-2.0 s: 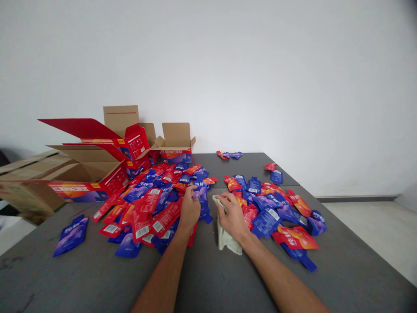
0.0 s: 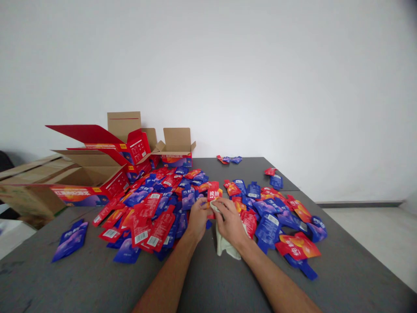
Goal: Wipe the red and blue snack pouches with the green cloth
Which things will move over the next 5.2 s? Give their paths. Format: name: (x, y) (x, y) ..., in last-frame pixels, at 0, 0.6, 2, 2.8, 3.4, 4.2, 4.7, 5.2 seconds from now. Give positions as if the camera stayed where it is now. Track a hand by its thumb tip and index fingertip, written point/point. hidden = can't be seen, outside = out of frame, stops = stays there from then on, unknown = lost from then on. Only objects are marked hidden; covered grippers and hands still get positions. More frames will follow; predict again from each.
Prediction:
pale green cloth: (225, 243) (228, 246) (221, 237) (226, 237) (225, 246) (234, 242) (242, 243) (238, 247)
red snack pouch: (214, 196) (221, 197) (212, 199) (216, 212) (211, 196) (179, 191) (183, 200) (183, 200)
red snack pouch: (238, 205) (238, 205) (238, 205) (238, 205) (238, 205) (235, 205) (233, 204) (225, 207)
left hand: (216, 208)/(212, 201) (220, 215)/(222, 196) (211, 210)/(210, 194) (218, 218)/(223, 197) (213, 207)/(209, 195) (189, 199)/(192, 191) (222, 218)/(224, 206) unknown
right hand: (218, 211)/(211, 204) (218, 214)/(208, 212) (220, 207)/(218, 200) (223, 206)/(218, 199) (216, 215)/(207, 209) (230, 206)/(225, 204) (237, 209)/(236, 208) (229, 211)/(228, 211)

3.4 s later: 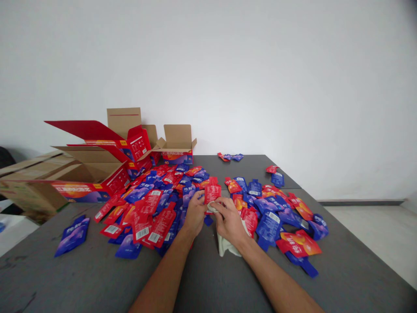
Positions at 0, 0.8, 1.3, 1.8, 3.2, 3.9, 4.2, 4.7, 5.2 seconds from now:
pale green cloth: (226, 243) (235, 239) (243, 240) (239, 244) (227, 243) (228, 245) (228, 237) (224, 239) (230, 230)
red snack pouch: (212, 193) (180, 188) (184, 196) stops
red snack pouch: (239, 203) (236, 202) (234, 202) (226, 204) (215, 194) (212, 193) (212, 194) (212, 199) (218, 213)
left hand: (214, 204)/(210, 193) (190, 196)/(192, 189) (223, 215)/(225, 204) unknown
right hand: (217, 212)/(208, 206) (231, 203)/(226, 201) (238, 207)/(237, 206) (230, 209)/(228, 208) (219, 211)/(208, 204) (219, 211)/(210, 206) (224, 204)/(218, 199) (219, 207)/(213, 201) (228, 201)/(222, 193)

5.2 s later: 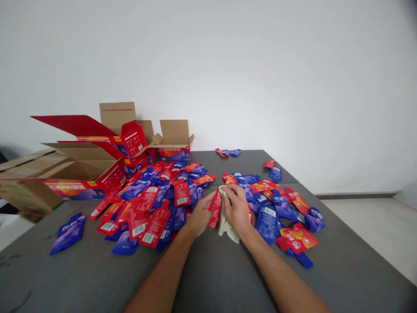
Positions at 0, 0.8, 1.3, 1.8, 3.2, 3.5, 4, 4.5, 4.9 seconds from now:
pale green cloth: (227, 225) (229, 243) (235, 240) (251, 237) (228, 223) (224, 232) (224, 235) (218, 230) (219, 235)
red snack pouch: (215, 209) (190, 187) (183, 187) (182, 192) stops
red snack pouch: (251, 216) (251, 216) (251, 216) (239, 215) (218, 209) (211, 201) (208, 200) (209, 197) (209, 195)
left hand: (218, 216)/(222, 190) (191, 194)/(192, 177) (191, 194)/(188, 186) (233, 217)/(233, 206) (221, 207)/(224, 195) (215, 199)/(214, 188) (209, 198)/(208, 188) unknown
right hand: (225, 196)/(219, 189) (216, 209)/(208, 205) (225, 204)/(221, 205) (246, 205)/(248, 200) (227, 194)/(222, 189) (219, 202)/(210, 196) (219, 205)/(209, 200) (219, 198)/(217, 193) (214, 207)/(207, 201)

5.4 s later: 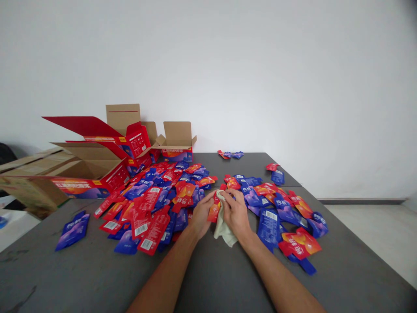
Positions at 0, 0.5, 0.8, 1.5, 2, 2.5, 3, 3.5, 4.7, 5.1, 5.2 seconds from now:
pale green cloth: (224, 229) (233, 252) (229, 249) (241, 244) (250, 237) (249, 236) (245, 234) (241, 238) (235, 237) (236, 231) (234, 234)
red snack pouch: (215, 207) (212, 199) (205, 188) (181, 194) stops
blue snack pouch: hidden (239, 198) (239, 198) (241, 198) (243, 198) (242, 198) (232, 200) (229, 201) (225, 195) stops
left hand: (216, 199)/(218, 190) (212, 195)/(212, 186) (209, 193)/(207, 185) (211, 195)/(212, 192) (238, 195)/(238, 200) (242, 192)/(238, 191) (233, 206)/(233, 199) (229, 200)/(226, 203) (227, 209)/(225, 194) (222, 198)/(222, 193) (223, 199)/(219, 193)
right hand: (224, 200)/(218, 194) (223, 215)/(217, 214) (224, 213)/(218, 211) (235, 213)/(228, 206) (250, 205)/(245, 200) (250, 205)/(245, 200) (245, 203)/(238, 196) (237, 205)/(229, 201) (232, 205)/(223, 200) (240, 201)/(236, 197) (237, 202)/(234, 198)

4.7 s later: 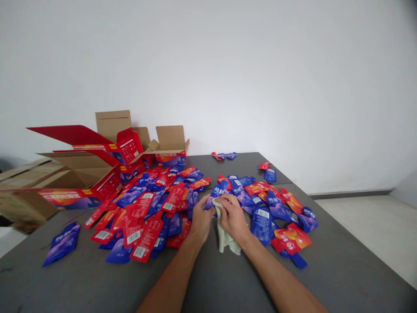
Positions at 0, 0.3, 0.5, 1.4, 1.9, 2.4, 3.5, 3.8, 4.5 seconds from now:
pale green cloth: (226, 237) (227, 231) (225, 234) (230, 232) (227, 242) (233, 244) (240, 240) (232, 243) (228, 241)
blue snack pouch: (216, 196) (215, 196) (216, 198) (220, 202) (197, 191) (179, 186) hidden hidden hidden
left hand: (218, 209)/(216, 195) (213, 199)/(213, 194) (214, 201)/(211, 195) (221, 208)/(220, 194) (199, 200)/(199, 184) (185, 196)/(185, 187) (223, 202)/(222, 196) (222, 216)/(220, 192) (218, 209)/(215, 189)
right hand: (223, 206)/(214, 201) (230, 201)/(226, 197) (228, 202)/(224, 199) (228, 202)/(221, 196) (220, 208)/(213, 204) (228, 208)/(221, 206) (229, 205)/(224, 203) (221, 208)/(215, 204) (222, 211)/(210, 205)

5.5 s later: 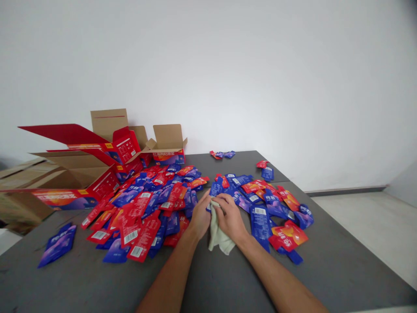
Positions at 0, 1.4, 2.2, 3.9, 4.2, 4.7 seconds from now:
pale green cloth: (220, 236) (225, 239) (234, 228) (239, 227) (228, 235) (234, 222)
blue snack pouch: (214, 194) (195, 188) (171, 193) stops
blue snack pouch: hidden hidden (229, 194) (224, 194) (214, 187) (223, 207)
left hand: (211, 196)/(214, 188) (197, 195)/(193, 182) (223, 199)/(223, 198) (223, 194)/(220, 197) (216, 196)/(213, 191) (224, 214)/(229, 196)
right hand: (218, 205)/(211, 200) (220, 209)/(211, 206) (238, 200)/(233, 195) (239, 194)/(235, 192) (222, 204)/(215, 200) (234, 195)/(228, 189)

